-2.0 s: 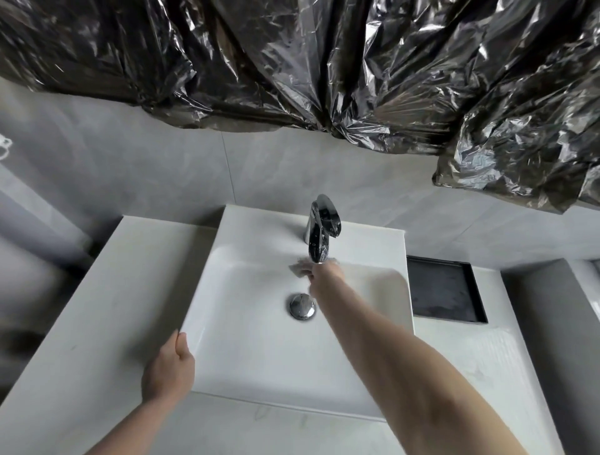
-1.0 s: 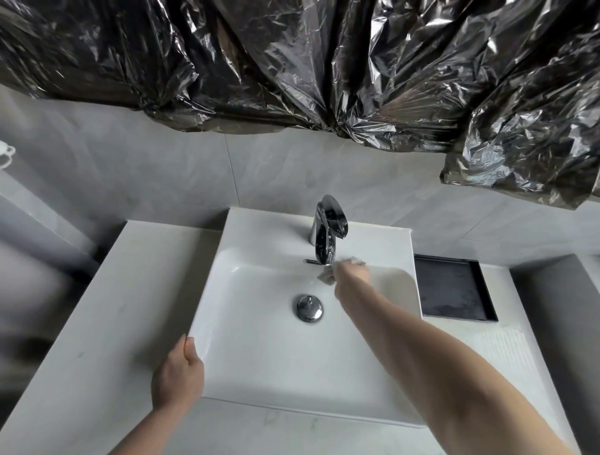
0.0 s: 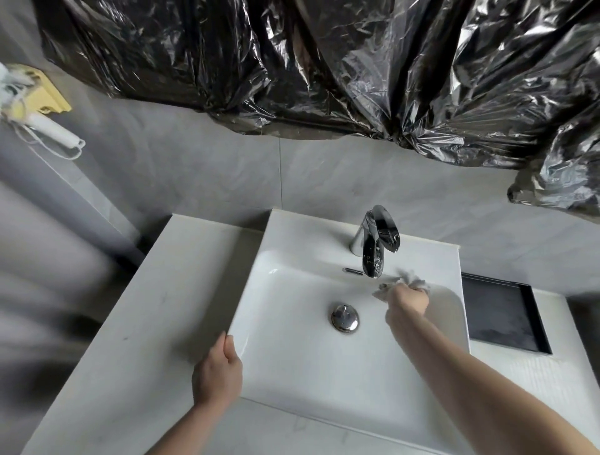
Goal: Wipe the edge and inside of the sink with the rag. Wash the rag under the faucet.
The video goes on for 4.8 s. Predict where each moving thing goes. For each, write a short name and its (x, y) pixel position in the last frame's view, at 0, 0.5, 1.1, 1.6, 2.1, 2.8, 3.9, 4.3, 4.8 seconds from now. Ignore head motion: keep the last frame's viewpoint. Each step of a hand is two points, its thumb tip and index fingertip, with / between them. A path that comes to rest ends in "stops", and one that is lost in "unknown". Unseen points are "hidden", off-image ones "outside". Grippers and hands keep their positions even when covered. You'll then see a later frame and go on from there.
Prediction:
gray rag: (403, 283) (270, 253) (384, 282) (430, 242) (420, 272) (402, 214) (426, 326) (427, 343) (403, 360)
left hand: (226, 339)/(231, 346) (226, 340)/(227, 343) (226, 339)/(224, 334) (226, 337)/(226, 336) (271, 309)/(270, 286) (367, 249)/(367, 236) (385, 222)/(390, 231) (392, 330)/(398, 306) (379, 330)/(370, 333)
right hand: (396, 288)/(401, 286) (262, 259)/(267, 255) (390, 291)/(384, 285) (440, 262)/(428, 255) (447, 303)/(424, 267) (415, 225)/(401, 214) (442, 322)/(431, 316) (435, 320)/(418, 324) (437, 337)/(430, 323)

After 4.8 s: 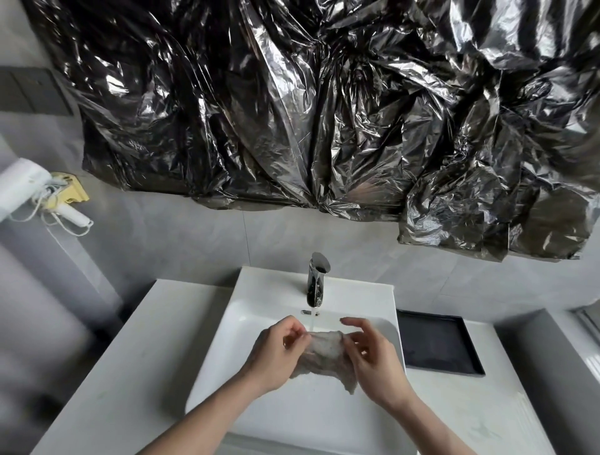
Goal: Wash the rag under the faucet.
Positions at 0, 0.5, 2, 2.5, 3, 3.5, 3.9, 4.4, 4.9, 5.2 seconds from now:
gray rag: (325, 356) (312, 369) (343, 334) (297, 330) (290, 322) (328, 326) (318, 330) (296, 322) (309, 320) (314, 326)
left hand: (308, 335)/(303, 340) (295, 344)/(289, 354) (323, 324)/(307, 327) (287, 298)/(281, 308) (268, 316)/(271, 312) (321, 331)/(318, 333) (311, 314)/(315, 318) (285, 322)/(284, 328) (298, 318)/(304, 318) (301, 327)/(312, 312)
right hand: (348, 335)/(341, 325) (334, 355)/(325, 349) (363, 314)/(356, 324) (324, 314)/(318, 330) (315, 318)/(305, 326) (339, 310)/(324, 315) (330, 333)/(327, 329) (318, 325)/(313, 324) (314, 325)/(316, 317) (318, 348)/(323, 321)

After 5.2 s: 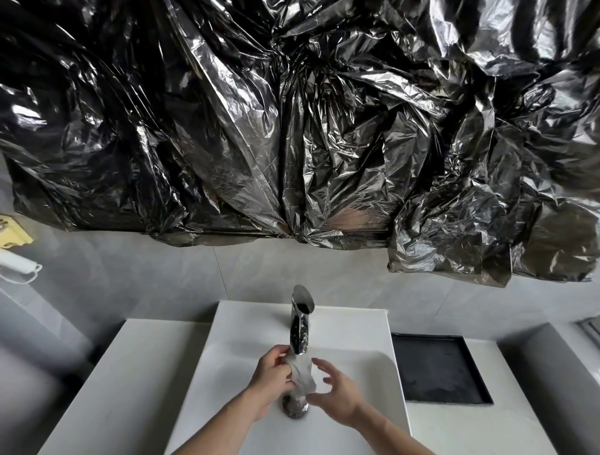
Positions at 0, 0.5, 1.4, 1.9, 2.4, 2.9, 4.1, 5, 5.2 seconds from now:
gray rag: (300, 372) (291, 369) (300, 376) (298, 382) (298, 378) (296, 368) (321, 399) (300, 380) (306, 378)
left hand: (286, 376)/(297, 356) (272, 388)/(281, 357) (296, 366)/(298, 381) (293, 391)/(302, 361) (296, 361)/(290, 379) (280, 346)/(291, 341) (299, 429)/(329, 376) (283, 390)/(284, 390) (282, 379)/(300, 348)
right hand: (306, 400)/(311, 364) (298, 376)/(296, 384) (304, 351)/(284, 380) (295, 368)/(294, 385) (304, 382)/(296, 385) (294, 369)/(284, 385) (313, 432)/(319, 410) (308, 385)/(307, 377) (302, 397)/(317, 408)

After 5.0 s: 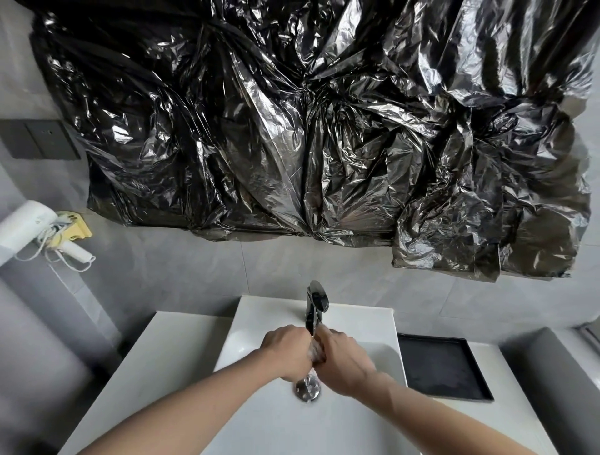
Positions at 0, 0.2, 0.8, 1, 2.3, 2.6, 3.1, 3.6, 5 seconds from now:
gray rag: (315, 350) (321, 343) (318, 347) (315, 345) (313, 355) (314, 344) hidden hidden (316, 363)
left hand: (301, 356)/(301, 358) (301, 343)/(316, 318) (303, 351)/(310, 344) (297, 345)/(286, 353) (312, 379)/(307, 372) (308, 346)/(304, 330) (307, 369)/(314, 350) (311, 364)/(314, 364) (321, 386)/(307, 372)
right hand: (322, 354)/(321, 348) (317, 359)/(329, 368) (311, 374)/(318, 371) (311, 362)/(311, 315) (323, 351)/(316, 350) (319, 346)/(316, 341) (304, 389)/(318, 361) (337, 355)/(326, 357) (332, 372)/(327, 366)

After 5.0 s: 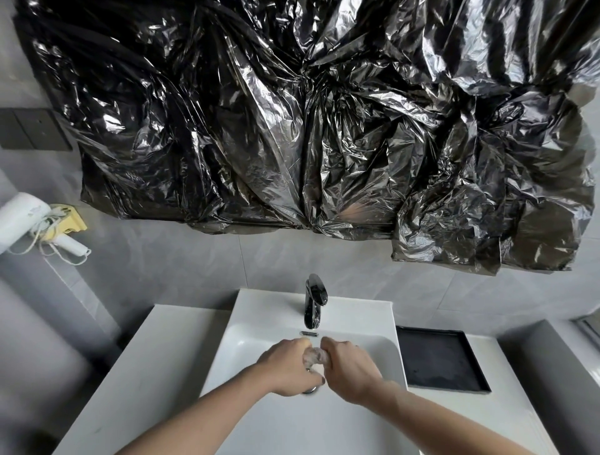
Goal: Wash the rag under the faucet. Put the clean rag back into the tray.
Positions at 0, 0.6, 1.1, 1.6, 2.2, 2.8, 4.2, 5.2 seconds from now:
gray rag: (315, 356) (315, 396) (329, 447) outside outside outside outside outside
left hand: (320, 380)/(306, 366) (285, 408)/(298, 391) (306, 451)/(307, 414) (278, 428)/(286, 437) outside outside outside outside
right hand: (331, 365)/(326, 359) (343, 394)/(328, 398) (330, 434)/(324, 415) (344, 444)/(346, 453) outside outside outside outside

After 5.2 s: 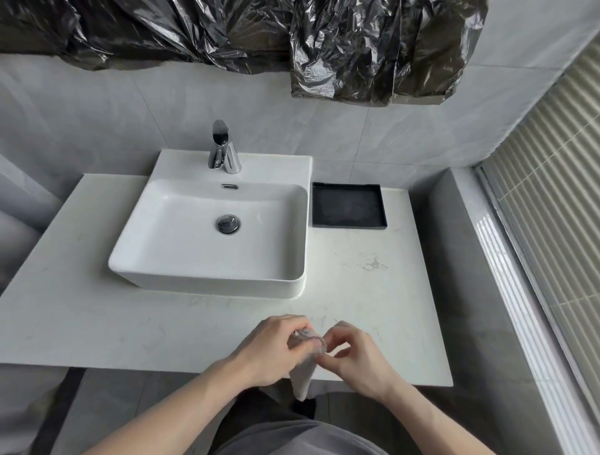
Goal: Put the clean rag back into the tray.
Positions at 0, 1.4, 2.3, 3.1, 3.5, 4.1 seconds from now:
gray rag: (304, 361) (325, 358) (320, 357) (284, 359) (288, 361) (315, 296)
left hand: (322, 342)/(308, 343) (290, 378)/(294, 373) (271, 381)/(294, 361) (249, 372)/(268, 362) (244, 363)/(259, 353) (308, 293)/(319, 274)
right hand: (315, 352)/(325, 355) (383, 384)/(375, 381) (354, 346)/(365, 341) (288, 355)/(289, 347) (304, 351)/(307, 354) (331, 283)/(329, 275)

